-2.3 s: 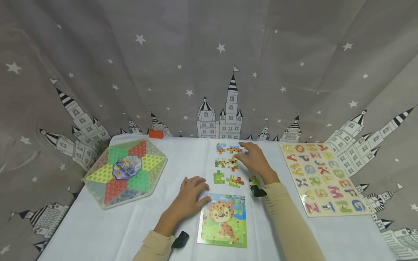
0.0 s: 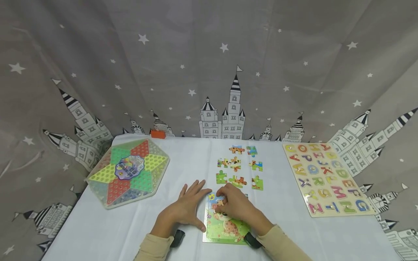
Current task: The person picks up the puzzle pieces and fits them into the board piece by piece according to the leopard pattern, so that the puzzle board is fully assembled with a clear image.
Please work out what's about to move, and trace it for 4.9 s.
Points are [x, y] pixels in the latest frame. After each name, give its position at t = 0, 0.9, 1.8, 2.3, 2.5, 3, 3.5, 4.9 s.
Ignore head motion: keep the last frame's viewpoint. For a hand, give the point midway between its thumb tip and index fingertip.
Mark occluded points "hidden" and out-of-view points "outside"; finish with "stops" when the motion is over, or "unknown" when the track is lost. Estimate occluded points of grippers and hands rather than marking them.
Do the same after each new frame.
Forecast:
leopard forehead puzzle piece: [237, 149] [237, 149] [237, 149] [237, 149] [236, 151] [226, 196] stops
right hand: [207, 202] [207, 198] [232, 150] [232, 148] [231, 149] [220, 189] [219, 194] [238, 166]

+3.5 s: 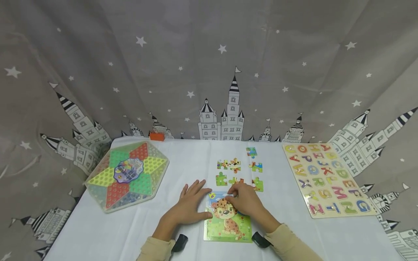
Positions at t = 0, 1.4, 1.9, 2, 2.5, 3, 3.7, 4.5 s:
blue corner puzzle piece with leaves: [251, 152] [251, 152] [252, 152] [253, 152] [246, 172] [241, 199] stops
right hand: [219, 196] [238, 167] [244, 152] [244, 152] [241, 168] [233, 197] [231, 198] [226, 177]

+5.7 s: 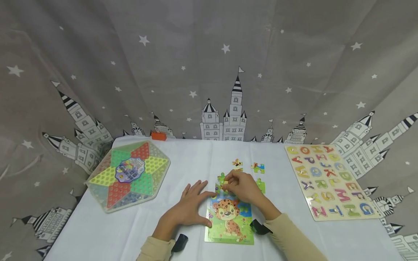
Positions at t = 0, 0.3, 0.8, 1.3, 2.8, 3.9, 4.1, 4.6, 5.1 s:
green edge puzzle piece with leopard cheek: [221, 188] [217, 209] [216, 214] stops
leopard face puzzle piece: [237, 165] [237, 165] [237, 165] [237, 165] [239, 167] [228, 212] stops
right hand: [216, 184] [212, 207] [209, 211] [210, 214] [229, 163] [220, 210] [220, 210] [220, 211] [249, 170]

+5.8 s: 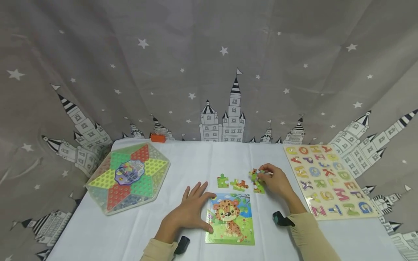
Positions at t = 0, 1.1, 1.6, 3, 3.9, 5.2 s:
blue and green edge puzzle piece: [255, 175] [242, 207] [245, 210] stops
green grass corner puzzle piece: [223, 181] [223, 181] [223, 181] [223, 181] [221, 209] [219, 224]
right hand: [250, 175] [230, 204] [237, 205] [226, 185] [213, 203] [209, 219]

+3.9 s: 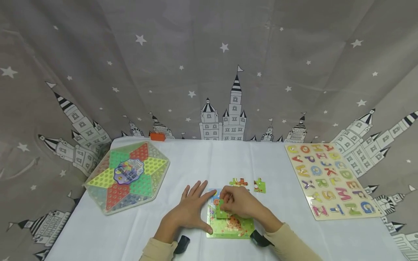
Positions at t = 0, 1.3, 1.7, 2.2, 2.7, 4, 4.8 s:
green grass corner puzzle piece: [221, 210] [220, 224] [218, 226] stops
leopard body puzzle piece: [239, 182] [239, 182] [239, 182] [239, 182] [239, 184] [231, 223] [229, 226]
right hand: [213, 203] [209, 219] [209, 219] [209, 220] [234, 182] [224, 222] [225, 223]

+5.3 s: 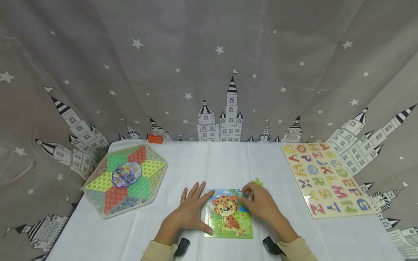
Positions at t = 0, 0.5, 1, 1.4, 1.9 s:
green corner puzzle piece with leopard tail: [257, 183] [258, 186] [247, 218] [244, 228] [244, 229]
right hand: [232, 197] [247, 186] [236, 209] [229, 219] [230, 220]

